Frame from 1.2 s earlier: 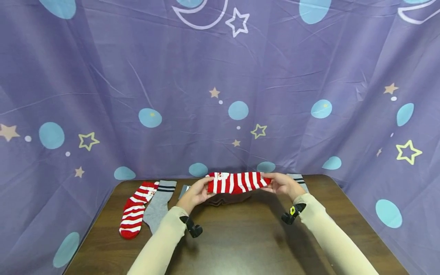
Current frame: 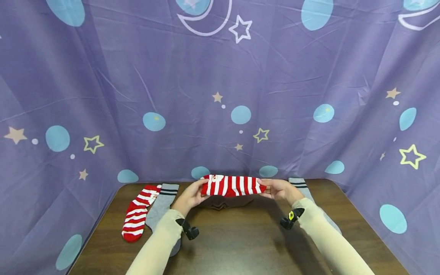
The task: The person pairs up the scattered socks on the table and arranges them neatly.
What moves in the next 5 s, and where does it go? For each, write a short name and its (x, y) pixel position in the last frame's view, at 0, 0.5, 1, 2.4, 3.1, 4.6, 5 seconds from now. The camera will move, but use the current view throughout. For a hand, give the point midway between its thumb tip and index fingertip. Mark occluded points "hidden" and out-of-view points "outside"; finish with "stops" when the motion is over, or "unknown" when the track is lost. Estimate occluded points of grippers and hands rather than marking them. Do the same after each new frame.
red and white striped Santa sock: (233, 186) (232, 184) (231, 183) (230, 191) (228, 195) (223, 205) (222, 210)
left hand: (204, 180) (203, 181) (202, 179) (200, 186) (199, 190) (193, 200) (191, 205)
right hand: (252, 182) (254, 179) (255, 180) (252, 188) (249, 191) (245, 200) (244, 203)

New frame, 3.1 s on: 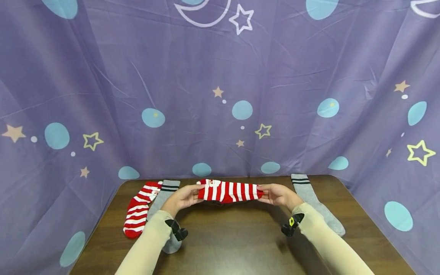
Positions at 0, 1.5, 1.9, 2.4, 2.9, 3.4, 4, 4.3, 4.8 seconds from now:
red and white striped Santa sock: (230, 192) (224, 202) (224, 207) (224, 212) (223, 215) (223, 212) (223, 210) stops
left hand: (200, 187) (194, 197) (192, 202) (192, 207) (190, 210) (191, 209) (191, 208) (191, 208) (191, 204)
right hand: (251, 188) (246, 197) (246, 200) (247, 204) (246, 206) (245, 206) (245, 204) (245, 203) (244, 201)

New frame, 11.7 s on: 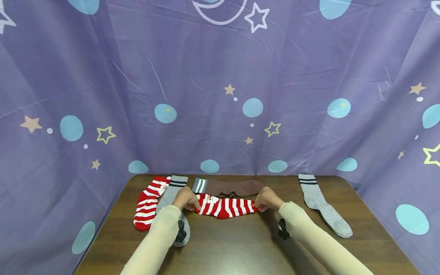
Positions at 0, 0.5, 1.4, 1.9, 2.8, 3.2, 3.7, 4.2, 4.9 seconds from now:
left hand: (192, 207) (192, 207) (192, 208) (192, 209) (192, 206) (189, 204) (182, 198) (168, 186) (146, 185)
right hand: (250, 206) (250, 207) (250, 208) (250, 208) (251, 208) (251, 207) (249, 203) (240, 191) (205, 187)

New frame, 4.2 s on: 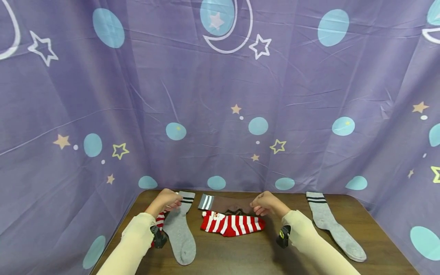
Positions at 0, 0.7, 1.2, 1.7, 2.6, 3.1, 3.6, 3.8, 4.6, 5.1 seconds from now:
left hand: (176, 200) (155, 198) (143, 204) (142, 205) (142, 205) (145, 206) (149, 207) stops
right hand: (246, 207) (212, 202) (186, 214) (170, 225) (157, 231) (157, 227) (154, 234) (154, 233) (153, 231) (150, 234)

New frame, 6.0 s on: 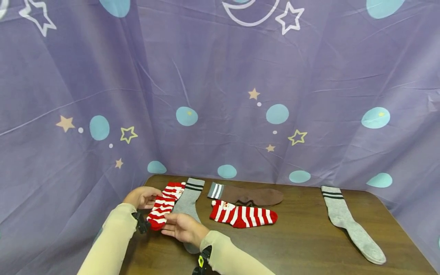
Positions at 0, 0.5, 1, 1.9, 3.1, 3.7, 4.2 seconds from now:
red and white striped Santa sock: (163, 205) (167, 204) (168, 203) (178, 201) (183, 200) stops
left hand: (157, 198) (160, 200) (161, 196) (168, 193) (173, 189) stops
right hand: (157, 216) (164, 216) (169, 215) (183, 208) (189, 209) stops

